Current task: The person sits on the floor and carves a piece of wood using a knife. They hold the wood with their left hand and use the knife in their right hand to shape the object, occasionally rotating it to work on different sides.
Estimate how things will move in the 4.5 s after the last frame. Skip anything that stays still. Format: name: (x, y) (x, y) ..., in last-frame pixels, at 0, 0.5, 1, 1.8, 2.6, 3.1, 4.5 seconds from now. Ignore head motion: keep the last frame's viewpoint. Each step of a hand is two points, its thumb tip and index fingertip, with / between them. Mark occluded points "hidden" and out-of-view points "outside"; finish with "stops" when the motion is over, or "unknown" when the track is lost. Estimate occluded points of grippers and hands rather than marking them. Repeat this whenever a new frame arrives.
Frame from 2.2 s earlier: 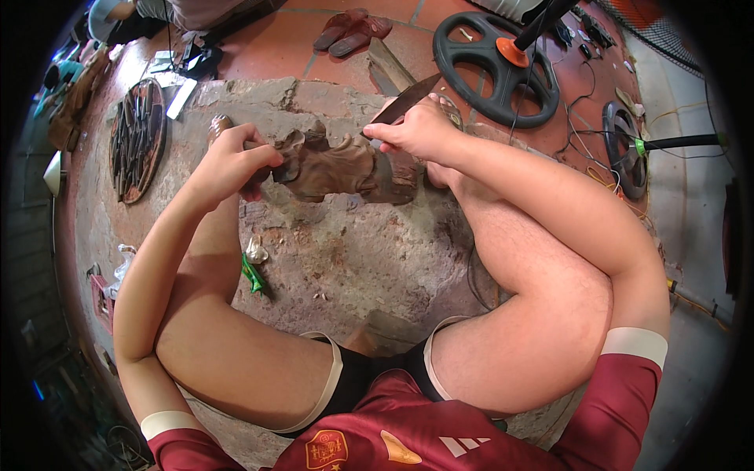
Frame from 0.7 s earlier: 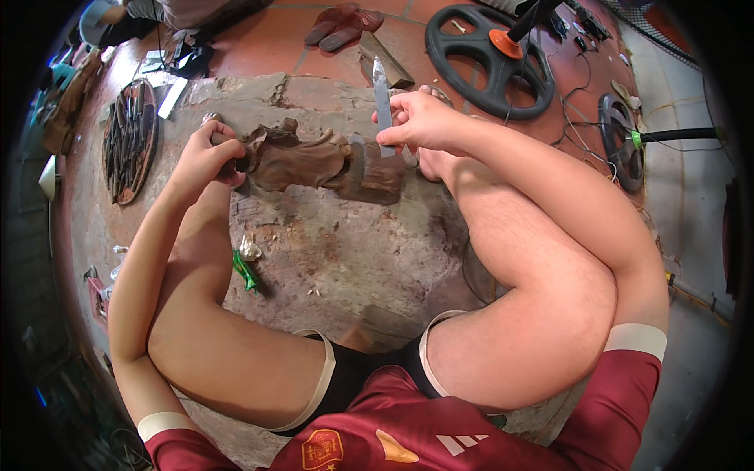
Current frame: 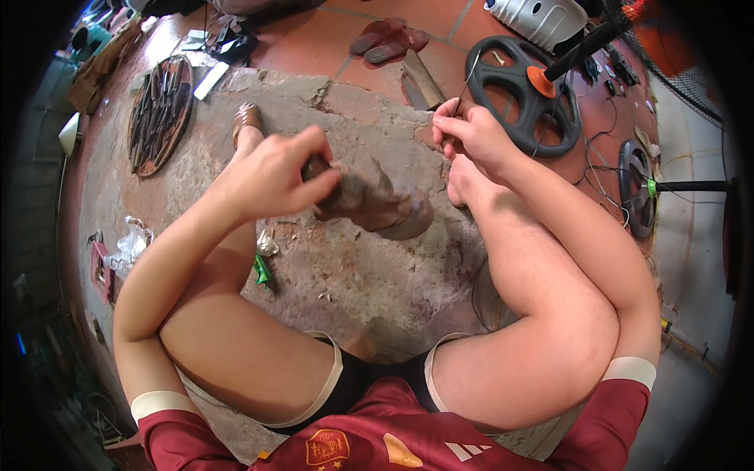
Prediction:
carved wooden statue: (368, 200) (345, 228) (333, 242) (309, 196) (315, 201) (344, 190) (353, 199)
flat steel carving knife: (457, 106) (444, 118) (390, 155) (408, 136) (416, 122) (410, 126) (399, 136)
left hand: (329, 174)/(317, 158) (305, 250)/(299, 208) (321, 280)/(275, 238) (258, 144)/(252, 163) (287, 179)/(282, 154) (311, 183)/(327, 149) (329, 192)/(335, 154)
right hand: (435, 117)/(436, 120) (409, 160)/(412, 155) (367, 199)/(369, 190) (388, 174)/(387, 167) (391, 153)/(388, 148) (381, 167)/(379, 154) (375, 184)/(371, 169)

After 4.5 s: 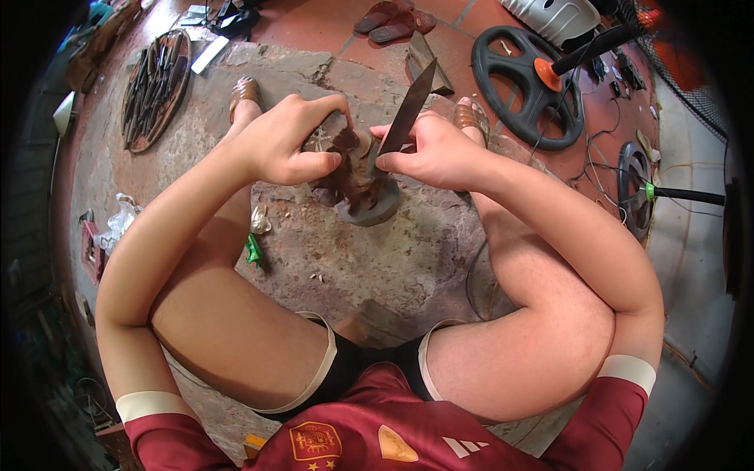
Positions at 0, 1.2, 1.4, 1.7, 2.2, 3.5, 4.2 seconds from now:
carved wooden statue: (356, 174) (349, 160) (349, 161) (347, 160) (347, 159) (344, 156) (351, 169)
flat steel carving knife: (406, 113) (432, 97) (431, 106) (427, 113) (420, 116) (418, 110) (439, 102)
left hand: (331, 165)/(339, 127) (323, 140)/(332, 107) (318, 138)/(328, 105) (315, 137)/(327, 104) (314, 134)/(327, 105) (310, 128)/(320, 101) (346, 183)/(348, 133)
right hand: (379, 160)/(375, 145) (396, 125)/(392, 113) (395, 130)/(396, 123) (390, 139)/(396, 134) (389, 137)/(397, 132) (375, 143)/(382, 135) (393, 130)/(400, 121)

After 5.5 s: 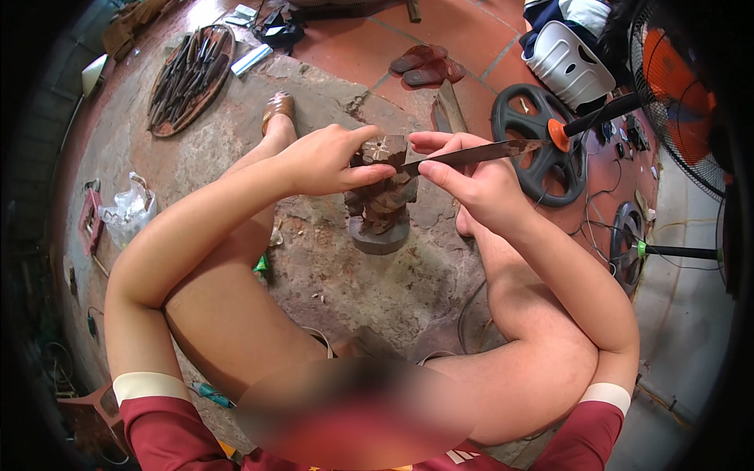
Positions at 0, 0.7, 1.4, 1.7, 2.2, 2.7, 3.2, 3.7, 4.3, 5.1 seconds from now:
carved wooden statue: (381, 194) (382, 193) (382, 198) (381, 202) (377, 205) (378, 200) (367, 180) (378, 184) (390, 200) (388, 202)
flat steel carving knife: (469, 155) (453, 156) (461, 160) (467, 164) (458, 217) (474, 191) (460, 175) (459, 165) (460, 163) (453, 171)
left hand: (391, 177)/(375, 142) (388, 177)/(382, 133) (389, 187)/(390, 147) (387, 196)/(398, 148) (390, 196)/(405, 142) (390, 183)/(405, 134) (370, 150)/(375, 106) (387, 163)/(375, 118) (388, 193)/(384, 154) (387, 201)/(388, 161)
right hand: (425, 169)/(427, 165) (411, 159)/(416, 159) (421, 166)/(429, 167) (421, 174)/(433, 170) (423, 189)/(427, 180) (433, 169)/(442, 162) (427, 177)/(434, 170) (427, 172)/(433, 178) (428, 183)/(425, 176) (426, 189)/(432, 188)

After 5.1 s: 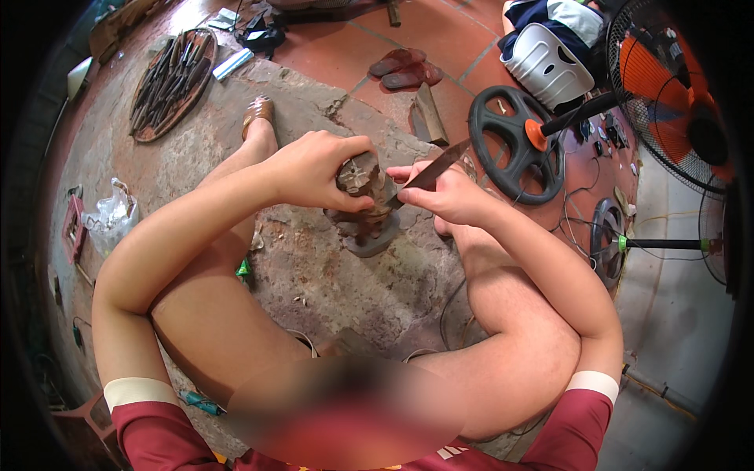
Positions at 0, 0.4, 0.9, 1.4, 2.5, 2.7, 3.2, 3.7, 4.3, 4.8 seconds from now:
flat steel carving knife: (430, 172) (432, 166) (424, 174) (425, 170) (425, 166) (431, 170) (426, 168) (424, 169) (442, 160) (427, 173)
left hand: (365, 202)/(366, 163) (362, 203)/(369, 165) (365, 203)/(367, 163) (361, 202)/(369, 161) (365, 206)/(367, 165) (365, 206)/(368, 165) (364, 207)/(366, 166) (360, 203)/(368, 163) (356, 191)/(357, 149) (357, 192)/(361, 154)
right hand: (403, 190)/(409, 188) (401, 193)/(398, 181) (394, 206)/(396, 200) (392, 203)/(388, 173) (396, 203)/(388, 176) (399, 202)/(389, 174) (396, 202)/(388, 175) (396, 204)/(390, 176) (410, 175)/(413, 178) (393, 200)/(397, 190)

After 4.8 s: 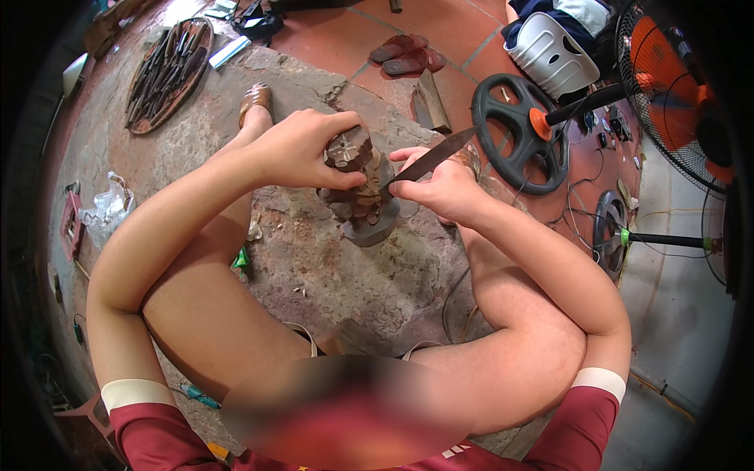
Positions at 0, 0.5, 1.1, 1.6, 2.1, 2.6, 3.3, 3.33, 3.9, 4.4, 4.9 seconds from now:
carved wooden statue: (359, 188) (360, 190) (360, 189) (360, 190) (362, 190) (362, 190) (362, 191) (362, 191) (352, 178) (354, 179) (348, 175)
flat steel carving knife: (430, 160) (426, 156) (431, 155) (429, 156) (432, 154) (431, 151) (432, 150) (433, 151) (440, 149) (424, 140) (412, 168)
left hand: (358, 180)/(361, 140) (357, 183)/(362, 143) (358, 185)/(363, 144) (358, 185)/(363, 144) (359, 186)/(364, 145) (360, 187)/(365, 146) (361, 188)/(366, 146) (361, 187)/(365, 146) (341, 160)/(353, 112) (343, 155)/(348, 108) (329, 147)/(336, 90)
right hand: (395, 188)/(399, 178) (393, 189)/(392, 165) (397, 189)/(395, 168) (394, 191)/(393, 167) (398, 188)/(395, 167) (398, 187)/(395, 168) (397, 187)/(398, 176) (398, 188)/(398, 176) (409, 175)/(406, 171) (409, 177)/(406, 156) (422, 169)/(403, 149)

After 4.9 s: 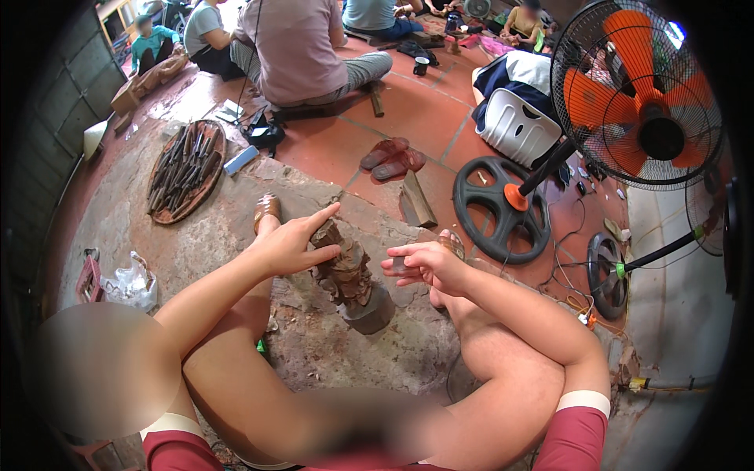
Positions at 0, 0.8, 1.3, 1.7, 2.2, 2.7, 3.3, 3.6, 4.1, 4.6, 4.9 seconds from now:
flat steel carving knife: (398, 264) (416, 236) (413, 247) (411, 249) (411, 242) (424, 230) (420, 245) (413, 239) (428, 229) (420, 232) (414, 234)
left hand: (331, 253)/(333, 206) (326, 253)/(334, 226) (326, 257)/(339, 230) (333, 266)/(351, 241) (338, 277)/(350, 249) (348, 274)/(351, 248) (343, 255)/(326, 235) (340, 256)/(331, 228) (341, 265)/(338, 235) (343, 269)/(342, 238) (345, 270)/(343, 239)
right hand: (404, 264)/(391, 249) (407, 233)/(409, 247) (399, 246)/(408, 253) (394, 245)/(390, 251) (388, 257)/(383, 242) (405, 236)/(406, 244) (406, 253)/(423, 211) (413, 239)/(402, 228) (421, 221)/(406, 239) (403, 244)/(399, 245) (398, 250)/(398, 255)

